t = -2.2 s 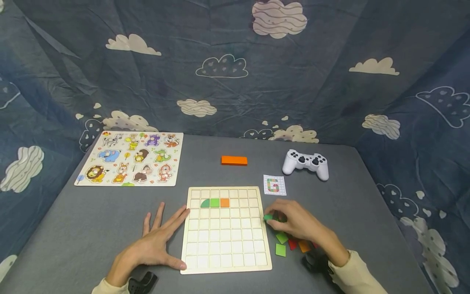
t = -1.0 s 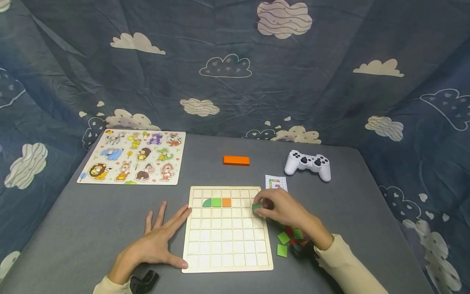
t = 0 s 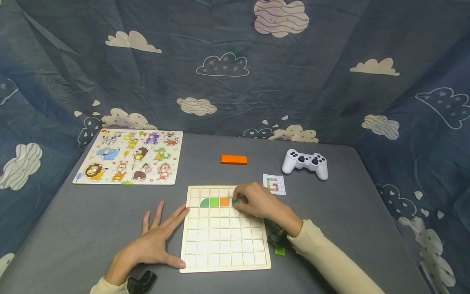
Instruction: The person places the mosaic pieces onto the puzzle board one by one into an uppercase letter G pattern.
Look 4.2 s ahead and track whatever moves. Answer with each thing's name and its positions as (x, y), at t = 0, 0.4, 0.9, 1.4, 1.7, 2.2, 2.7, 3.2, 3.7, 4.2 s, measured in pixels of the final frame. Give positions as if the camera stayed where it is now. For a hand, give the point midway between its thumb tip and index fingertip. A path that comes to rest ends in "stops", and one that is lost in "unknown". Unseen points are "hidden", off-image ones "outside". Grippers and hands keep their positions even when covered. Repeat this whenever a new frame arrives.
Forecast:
right hand: (241, 202) (241, 202) (239, 203) (239, 203) (239, 203) (252, 205) (272, 214) (285, 219) stops

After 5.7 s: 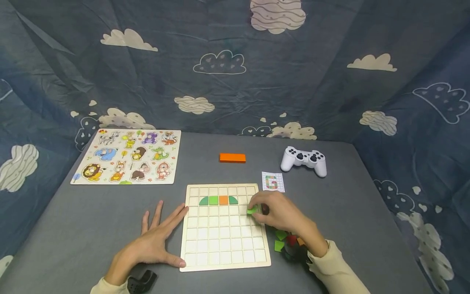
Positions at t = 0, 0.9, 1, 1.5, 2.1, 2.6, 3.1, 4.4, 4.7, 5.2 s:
light green square tile: (252, 211) (211, 211) (209, 212) (205, 213) stops
right hand: (258, 211) (218, 210) (216, 211) (213, 211) (210, 211) (209, 212) (210, 212) (265, 214) (280, 217) (295, 216)

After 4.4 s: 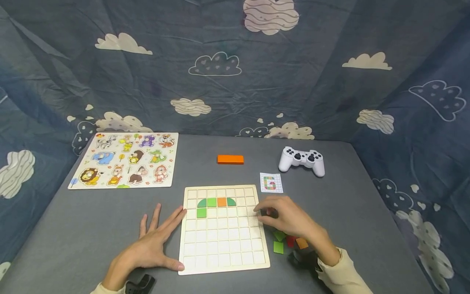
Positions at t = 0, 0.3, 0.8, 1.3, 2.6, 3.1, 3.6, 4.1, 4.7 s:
orange square tile: hidden hidden (290, 220) (290, 220) (287, 217) (282, 213) (267, 211) (244, 214) (217, 217)
right hand: (263, 215) (278, 217) (293, 216) (296, 218) (292, 218) (289, 215) (272, 212) (250, 214) (223, 218)

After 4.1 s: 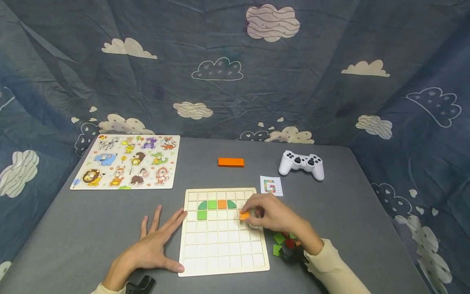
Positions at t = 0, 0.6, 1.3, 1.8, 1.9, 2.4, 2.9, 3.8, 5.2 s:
orange square tile: (245, 216) (218, 219) (201, 228) stops
right hand: (250, 216) (223, 220) (208, 227) (209, 226) (210, 226) (209, 225) (209, 225) (237, 225) (288, 230)

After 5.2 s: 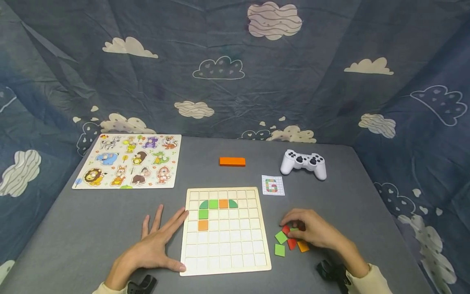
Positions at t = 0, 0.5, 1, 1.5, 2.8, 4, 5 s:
red quarter-circle tile: (286, 230) (288, 229) (280, 226) (264, 228) (213, 234) (203, 235) (205, 238)
right hand: (290, 230) (292, 229) (287, 223) (270, 224) (218, 228) (209, 230) (211, 234)

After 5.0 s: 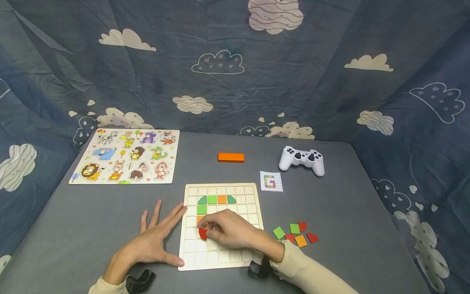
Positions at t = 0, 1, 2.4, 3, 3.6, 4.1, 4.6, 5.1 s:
red quarter-circle tile: (203, 234) (277, 214) stops
light green square tile: (279, 233) (279, 233) (280, 233) (270, 226) (229, 226) (201, 234) stops
right hand: (210, 230) (283, 211) (284, 235) (275, 227) (234, 227) (209, 234) stops

